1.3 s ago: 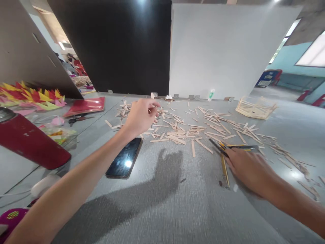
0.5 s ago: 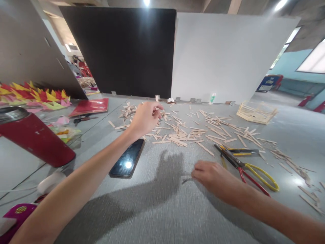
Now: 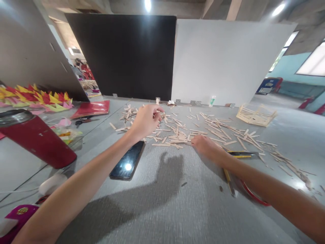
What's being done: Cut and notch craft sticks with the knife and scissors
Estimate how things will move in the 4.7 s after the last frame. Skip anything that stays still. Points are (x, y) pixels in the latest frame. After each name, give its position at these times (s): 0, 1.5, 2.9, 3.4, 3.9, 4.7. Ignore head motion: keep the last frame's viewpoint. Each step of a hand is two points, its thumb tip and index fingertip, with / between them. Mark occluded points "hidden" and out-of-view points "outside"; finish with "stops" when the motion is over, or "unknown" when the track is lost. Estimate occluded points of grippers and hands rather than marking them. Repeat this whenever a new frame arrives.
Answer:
wooden craft stick: hidden (185, 175) (179, 130) (179, 130) (213, 186) (198, 190)
black pen: (224, 156) (224, 156) (224, 156) (224, 156) (227, 157) (231, 158)
left hand: (157, 115)/(164, 114) (161, 116)/(167, 117) (183, 135)/(188, 135) (183, 136)/(187, 134) (207, 204)/(216, 205) (193, 207)/(198, 210)
right hand: (186, 149)/(186, 144) (193, 178)/(193, 182) (166, 211)/(172, 208) (177, 156)/(177, 152) (213, 153)/(213, 152) (228, 156)/(225, 153)

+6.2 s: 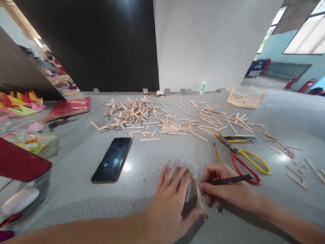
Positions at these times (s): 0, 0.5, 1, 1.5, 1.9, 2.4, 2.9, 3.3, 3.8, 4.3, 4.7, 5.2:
wooden craft stick: (200, 199) (199, 197) (198, 193) (200, 198) (200, 199) (200, 198) (200, 199) (200, 199) (198, 191) (200, 188) stops
black pen: (229, 180) (223, 180) (220, 178) (222, 181) (222, 179) (223, 179) (223, 179) (222, 179) (229, 173) (234, 170) (239, 166) (231, 168)
left hand: (201, 209)/(193, 177) (211, 222)/(199, 179) (212, 221)/(185, 165) (215, 233)/(197, 178) (215, 230)/(199, 180) (215, 228)/(199, 178) (215, 229)/(199, 178) (214, 229)/(199, 178) (195, 213)/(203, 182) (186, 192)/(192, 195) (183, 198)/(186, 181) (186, 190)/(188, 196)
right hand: (196, 187)/(206, 190) (195, 184)/(209, 196) (195, 180)/(210, 195) (195, 184)/(210, 197) (195, 184)/(210, 197) (196, 183)/(211, 198) (196, 181)/(212, 198) (196, 182)/(213, 199) (201, 173)/(214, 189) (205, 165)/(215, 182) (211, 160)/(219, 178) (205, 168)/(217, 184)

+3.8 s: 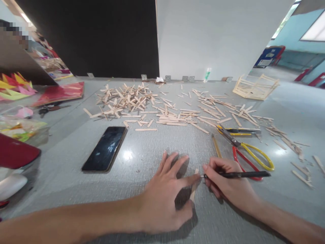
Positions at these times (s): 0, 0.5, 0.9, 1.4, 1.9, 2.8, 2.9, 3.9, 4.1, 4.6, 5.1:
black pen: (237, 175) (240, 172) (247, 171) (241, 172) (235, 177) (225, 178) stops
left hand: (190, 207)/(201, 176) (181, 186)/(187, 190) (178, 191)/(183, 175) (182, 183)/(184, 189) (186, 183)/(187, 188) (176, 184)/(183, 183) (176, 184)/(183, 182) (172, 177)/(182, 187) stops
right hand: (199, 167)/(213, 184) (204, 159)/(214, 177) (211, 154)/(218, 174) (203, 163)/(216, 179) (195, 174)/(209, 187) (191, 175)/(206, 189) (191, 176)/(205, 189) (191, 176)/(207, 191) (191, 175)/(208, 191) (191, 175)/(206, 190) (191, 176)/(205, 189)

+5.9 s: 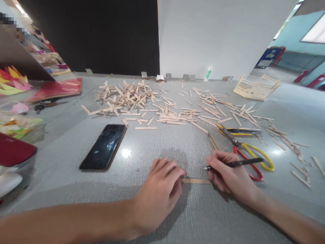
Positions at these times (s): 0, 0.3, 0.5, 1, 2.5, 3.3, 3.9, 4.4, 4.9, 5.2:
wooden craft stick: (196, 181) (195, 181) (197, 185) (194, 194) (192, 190) stops
black pen: (236, 164) (236, 161) (236, 162) (232, 175) (227, 181) stops
left hand: (178, 177)/(185, 181) (177, 177)/(186, 176) (180, 179)/(191, 187) (202, 216)/(190, 194) (210, 221)/(192, 173) stops
right hand: (203, 157)/(214, 176) (206, 152)/(213, 166) (205, 154)/(213, 169) (195, 173)/(210, 184) (191, 176)/(205, 192) (191, 178)/(207, 194) (191, 177)/(206, 194) (191, 177)/(208, 195) (191, 178)/(212, 194) (191, 175)/(204, 192)

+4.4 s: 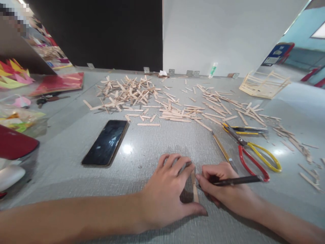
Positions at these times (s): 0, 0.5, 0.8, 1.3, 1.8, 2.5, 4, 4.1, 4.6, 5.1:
right hand: (195, 176)/(212, 194) (195, 177)/(216, 194) (194, 174)/(208, 192) (193, 174)/(206, 190) (194, 174)/(209, 191) (193, 175)/(211, 193) (194, 180)/(215, 191) (193, 179)/(215, 190) (196, 180)/(217, 189) (194, 175)/(208, 193)

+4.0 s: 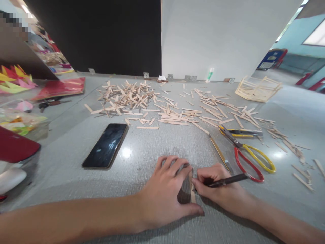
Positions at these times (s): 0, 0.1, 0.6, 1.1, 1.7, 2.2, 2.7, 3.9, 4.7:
wooden craft stick: (192, 189) (192, 189) (192, 188) (192, 188) (192, 189) (192, 188) (193, 191) (195, 172) (194, 184)
black pen: (222, 182) (222, 182) (223, 181) (224, 181) (224, 181) (228, 178) (241, 172) (219, 134) (201, 134)
yellow and black utility knife: hidden hidden hidden hidden hidden hidden (250, 134) (250, 134) (273, 126)
left hand: (209, 219)/(193, 173) (209, 219)/(193, 174) (209, 218)/(194, 174) (208, 218)/(194, 172) (208, 217)/(194, 171) (210, 219)/(194, 173) (201, 194)/(194, 167) (180, 172)/(184, 179) (177, 173)/(186, 175)
right hand: (191, 181)/(211, 192) (191, 181)/(211, 191) (193, 181)/(213, 189) (191, 176)/(205, 193) (193, 179)/(213, 189) (195, 176)/(212, 192) (204, 160)/(213, 177) (229, 146)/(230, 127) unknown

